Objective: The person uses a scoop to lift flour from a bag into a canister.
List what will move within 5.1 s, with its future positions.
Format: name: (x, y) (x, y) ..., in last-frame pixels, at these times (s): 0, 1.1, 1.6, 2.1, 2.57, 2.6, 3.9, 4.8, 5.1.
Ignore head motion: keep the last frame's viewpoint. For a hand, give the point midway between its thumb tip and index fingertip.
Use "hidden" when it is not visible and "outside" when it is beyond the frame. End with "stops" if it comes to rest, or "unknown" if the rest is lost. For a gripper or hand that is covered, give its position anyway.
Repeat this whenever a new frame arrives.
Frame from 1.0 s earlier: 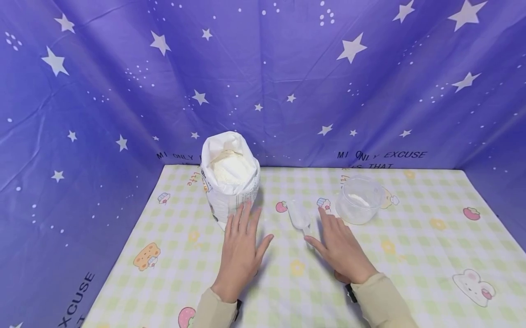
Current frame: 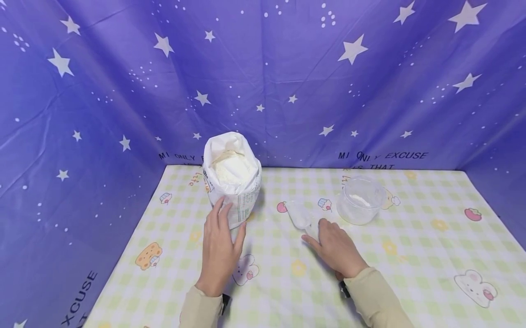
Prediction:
translucent plastic scoop: (301, 219) (300, 218) (300, 217) (300, 215) (297, 214) (297, 214) (295, 205) (285, 187) (280, 182)
left hand: (244, 214) (231, 205) (232, 203) (232, 199) stops
right hand: (319, 238) (318, 235) (319, 236) (319, 232) (315, 224) (315, 224) (314, 213) (307, 195) (303, 191)

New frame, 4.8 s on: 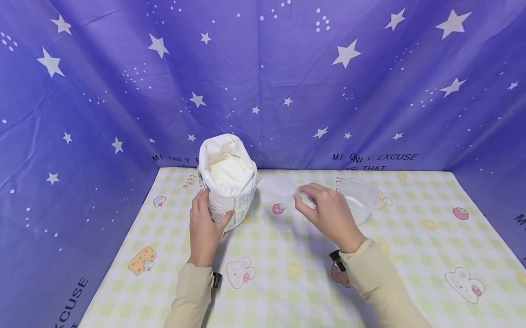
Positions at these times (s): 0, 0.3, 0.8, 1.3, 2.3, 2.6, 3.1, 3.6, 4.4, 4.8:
translucent plastic scoop: (281, 189) (276, 184) (271, 181) (266, 180) (258, 179) (256, 179) (252, 179) (249, 178) (243, 176) (241, 175)
right hand: (303, 197) (299, 192) (292, 188) (285, 185) (273, 179) (271, 178) (268, 177) (264, 177) (266, 183) (258, 182)

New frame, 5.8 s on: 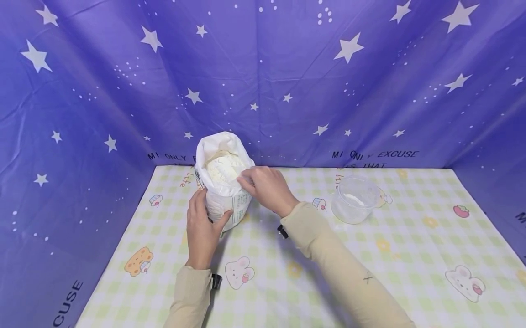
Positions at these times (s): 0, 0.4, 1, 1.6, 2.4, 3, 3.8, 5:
translucent plastic scoop: (232, 175) (230, 175) (229, 173) (229, 172) (233, 169) (241, 167) (260, 165) (287, 167)
right hand: (253, 182) (251, 183) (247, 178) (248, 176) (256, 174) (264, 173) (281, 172) (309, 178)

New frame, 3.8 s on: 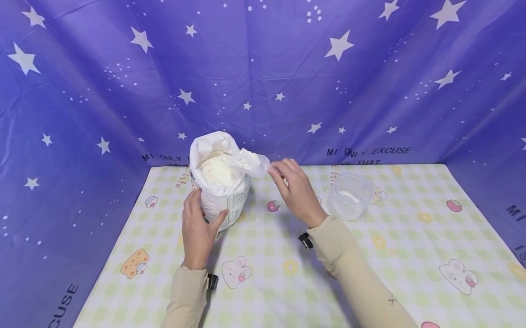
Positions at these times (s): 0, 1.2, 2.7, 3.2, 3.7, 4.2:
translucent plastic scoop: (253, 164) (280, 166) (311, 170) (325, 174) (334, 178) (346, 181)
right hand: (275, 171) (302, 176) (336, 183) (353, 186) (362, 191) (373, 195)

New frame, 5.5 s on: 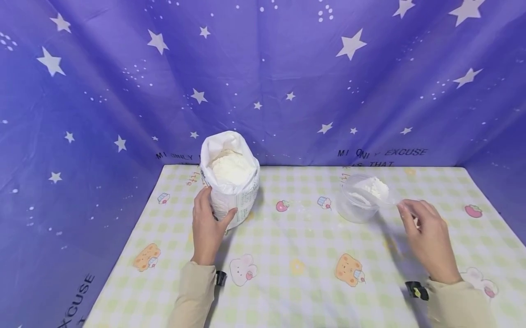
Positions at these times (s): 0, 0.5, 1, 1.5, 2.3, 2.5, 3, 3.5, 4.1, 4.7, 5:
translucent plastic scoop: (377, 193) (377, 193) (375, 194) (374, 194) (373, 195) (374, 195) (375, 194) (372, 190) (362, 182) (343, 176) (331, 174)
right hand: (409, 206) (408, 203) (405, 200) (403, 198) (402, 197) (403, 196) (405, 195) (402, 190) (388, 189) (367, 184) (355, 182)

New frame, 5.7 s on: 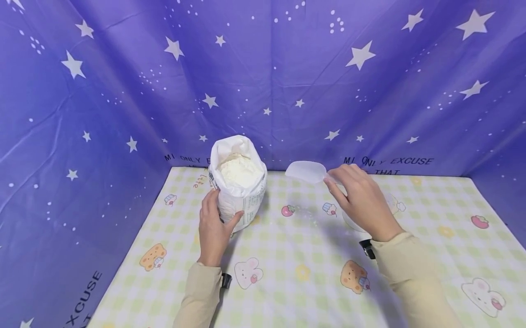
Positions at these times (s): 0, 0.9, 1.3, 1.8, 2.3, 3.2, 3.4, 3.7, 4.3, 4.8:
translucent plastic scoop: (310, 172) (288, 170) (283, 169) (279, 169) (275, 170) (270, 169) (267, 169) (265, 169) (258, 169) (253, 171)
right hand: (334, 179) (310, 176) (305, 175) (299, 175) (293, 173) (288, 172) (287, 175) (286, 177) (279, 177) (274, 177)

